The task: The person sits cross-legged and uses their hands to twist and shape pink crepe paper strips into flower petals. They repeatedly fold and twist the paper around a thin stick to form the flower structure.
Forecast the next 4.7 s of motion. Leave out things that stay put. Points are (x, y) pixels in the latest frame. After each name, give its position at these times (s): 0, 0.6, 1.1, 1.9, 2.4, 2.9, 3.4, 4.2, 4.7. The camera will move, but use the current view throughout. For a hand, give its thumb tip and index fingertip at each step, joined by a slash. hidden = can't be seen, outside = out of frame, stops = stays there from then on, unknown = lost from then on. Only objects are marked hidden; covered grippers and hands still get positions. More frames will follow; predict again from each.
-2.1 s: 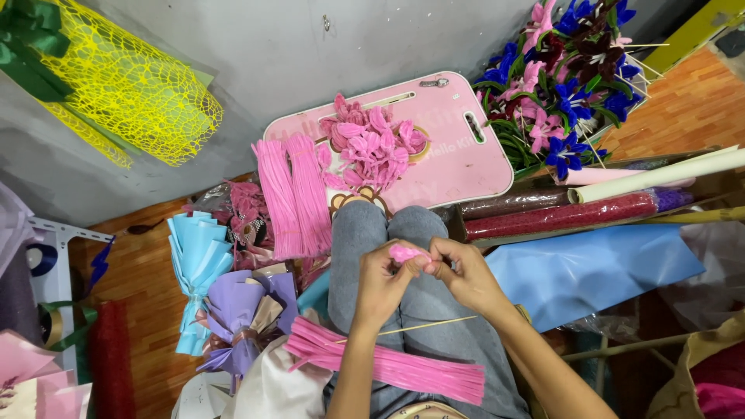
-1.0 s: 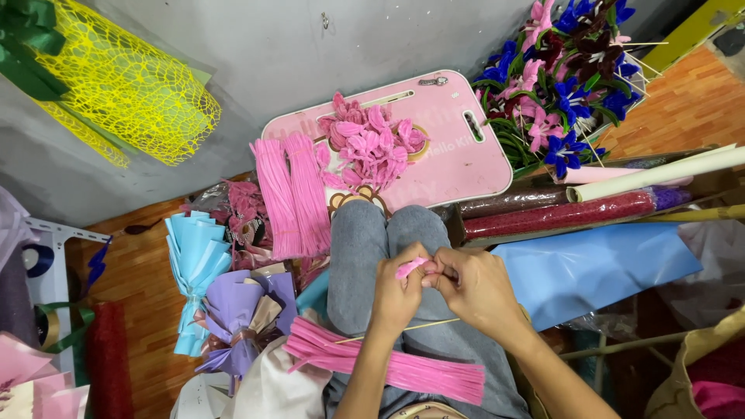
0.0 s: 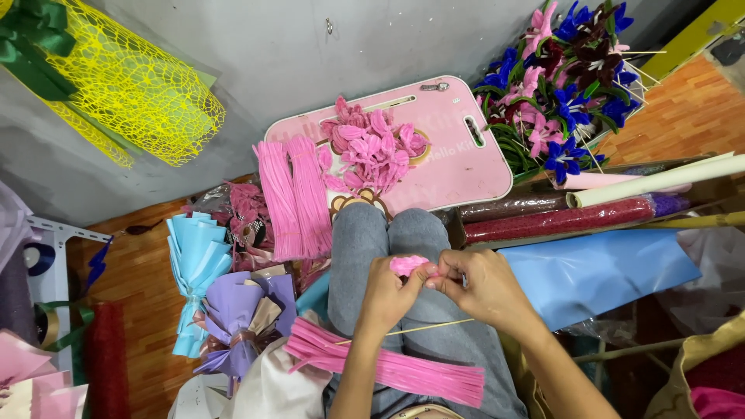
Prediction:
pink pipe-cleaner petal: (407, 265) (410, 267) (414, 264) (412, 266) (417, 243) (429, 252) (451, 242) (460, 268) (448, 252)
left hand: (436, 264)/(422, 285) (419, 251)/(435, 266) (416, 247)/(422, 257) (409, 248)/(419, 271) (409, 237)/(422, 245) (425, 243)/(433, 257) (431, 257)/(429, 258) (447, 263)/(443, 271) (430, 266)/(427, 275)
right hand: (431, 281)/(448, 285) (425, 285)/(441, 288) (423, 284)/(439, 289) (424, 287)/(438, 291) (438, 252)/(445, 260) (428, 265)/(428, 253) (453, 248)/(454, 260) (439, 254)/(427, 253) (435, 252)/(431, 244)

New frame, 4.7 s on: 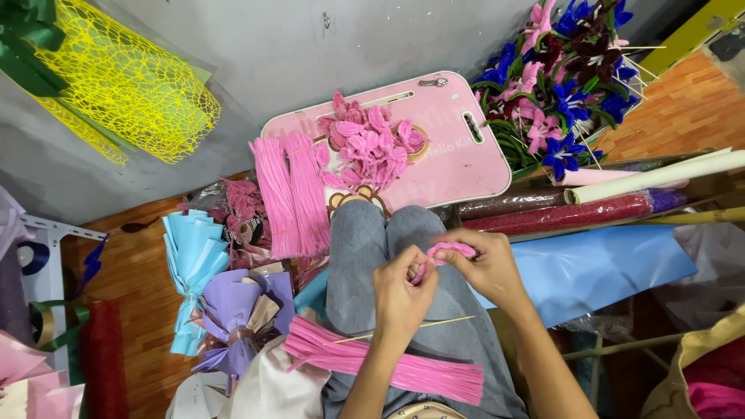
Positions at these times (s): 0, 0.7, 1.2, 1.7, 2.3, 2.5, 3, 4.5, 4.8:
pink pipe-cleaner petal: (447, 250) (422, 253) (427, 256) (425, 266) (422, 258) (426, 258) (421, 265) (434, 268) (444, 269)
left hand: (429, 265)/(426, 274) (417, 259)/(411, 270) (414, 261)/(409, 268) (424, 268)/(418, 275) (424, 266)/(417, 263) (421, 262)/(412, 260) (417, 265)/(414, 267) (425, 272)/(428, 255) (437, 269)/(432, 274)
right hand: (434, 250)/(430, 243) (428, 254)/(423, 250) (428, 258)/(414, 243) (426, 260)/(422, 277) (427, 258)/(431, 271) (415, 268)/(417, 263) (423, 260)/(421, 267) (444, 254)/(441, 268) (453, 247)/(453, 266)

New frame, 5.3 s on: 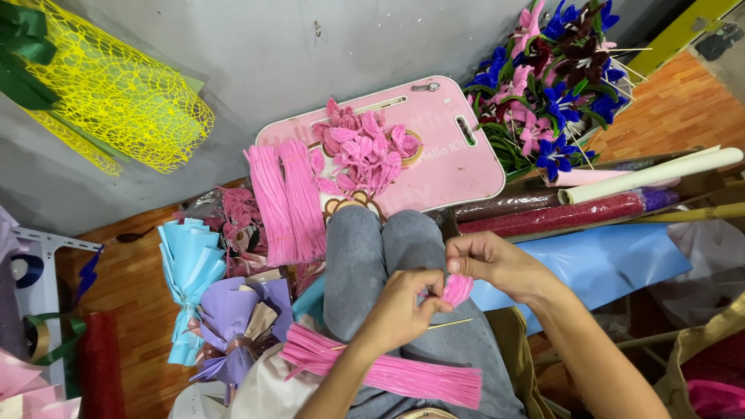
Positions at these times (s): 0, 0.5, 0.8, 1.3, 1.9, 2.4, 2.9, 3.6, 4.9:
pink pipe-cleaner petal: (456, 289) (439, 268) (376, 176) (388, 161) hidden hidden hidden hidden hidden
thin wooden stick: (433, 326) (433, 326) (433, 326) (433, 326) (433, 326) (394, 325) (389, 303) stops
bundle of pink pipe cleaners: (384, 372) (384, 372) (384, 372) (384, 372) (366, 366) (367, 396) (377, 396) (371, 407) outside
left hand: (443, 299)/(437, 306) (425, 282)/(420, 287) (372, 184)/(375, 186) (342, 173)/(348, 175) (237, 338)/(256, 310) (315, 409)/(286, 331) (273, 363)/(291, 329) (311, 384)/(289, 333) (299, 353)/(307, 344)
right hand: (445, 265)/(465, 275) (438, 244)/(449, 255) (453, 244)/(439, 243) (456, 275)/(444, 275) (368, 358)/(364, 345) (375, 316)/(370, 317) (308, 366)/(301, 345) (313, 353)/(314, 346) (320, 345)/(315, 343)

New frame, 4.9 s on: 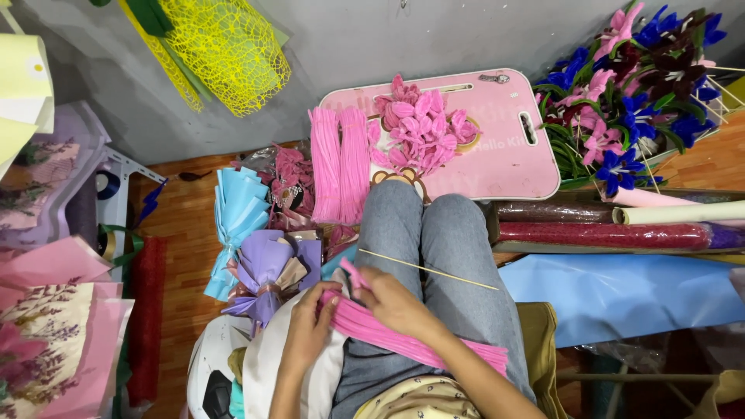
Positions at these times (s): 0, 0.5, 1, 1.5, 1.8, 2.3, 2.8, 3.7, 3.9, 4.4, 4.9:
bundle of pink pipe cleaners: (402, 339) (419, 331) (432, 306) stops
pair of pink pipe cleaners: (354, 275) (469, 238) (394, 224) (421, 206) (494, 164) (456, 201) (458, 223) (510, 257) (520, 254) (527, 252) (536, 258)
single pink pipe cleaner: hidden (513, 325) (444, 304) (437, 300) (430, 235) (459, 207) stops
left hand: (335, 297)/(344, 291) (335, 297)/(343, 294) (349, 293)/(345, 269) (423, 304)/(430, 302) (425, 239)/(420, 240) (439, 205)/(450, 191) (465, 220)/(469, 215) (530, 355)/(537, 358) (526, 360)/(542, 366) (535, 364)/(542, 369) (523, 379)/(543, 381)
right hand: (356, 294)/(351, 291) (462, 253)/(457, 266) (386, 245)/(393, 240) (419, 217)/(411, 218) (487, 181)/(468, 179) (441, 213)/(431, 221) (443, 245)/(443, 260) (519, 195)/(482, 188) (529, 197)/(503, 188) (541, 182)/(527, 173) (547, 174)/(535, 168)

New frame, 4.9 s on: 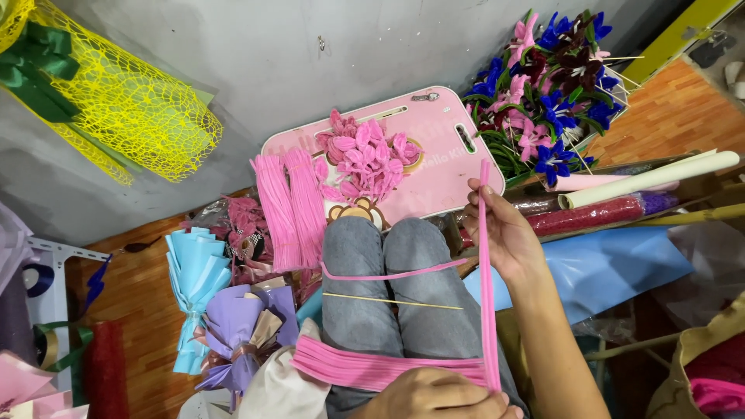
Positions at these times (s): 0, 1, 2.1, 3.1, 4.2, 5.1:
pair of pink pipe cleaners: (487, 277) (441, 297) (430, 307) (417, 286) (416, 273) (410, 272)
left hand: (496, 409)/(513, 408) (441, 294)/(440, 290) (435, 283)/(435, 280) (420, 266)/(421, 265) (403, 258)/(413, 252) (406, 266)/(419, 253)
right hand: (483, 190)/(471, 185) (434, 254)/(426, 255) (427, 283)/(413, 287) (416, 286)/(413, 276) (414, 282)/(413, 286) (413, 280)/(404, 280)

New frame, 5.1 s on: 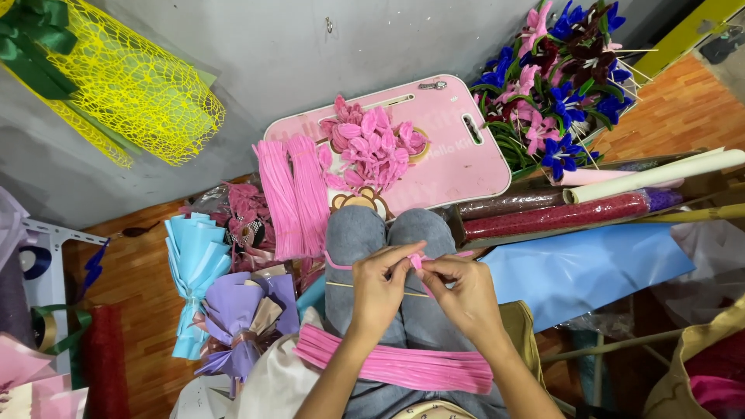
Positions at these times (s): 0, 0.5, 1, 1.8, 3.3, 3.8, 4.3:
pair of pink pipe cleaners: (418, 264) (418, 263) (421, 259) (397, 267) (393, 254) (383, 253) (386, 248)
left hand: (414, 259)/(428, 245) (413, 260)/(425, 243) (422, 267)/(429, 242) (340, 238)/(345, 232) (334, 233)/(339, 229) (321, 234)/(330, 238) (323, 229)/(331, 228)
right hand: (421, 273)/(412, 272) (418, 270)/(409, 269) (421, 266)/(411, 267) (445, 285)/(431, 286) (436, 273)/(435, 273) (433, 261)/(430, 267) (433, 265)/(433, 265)

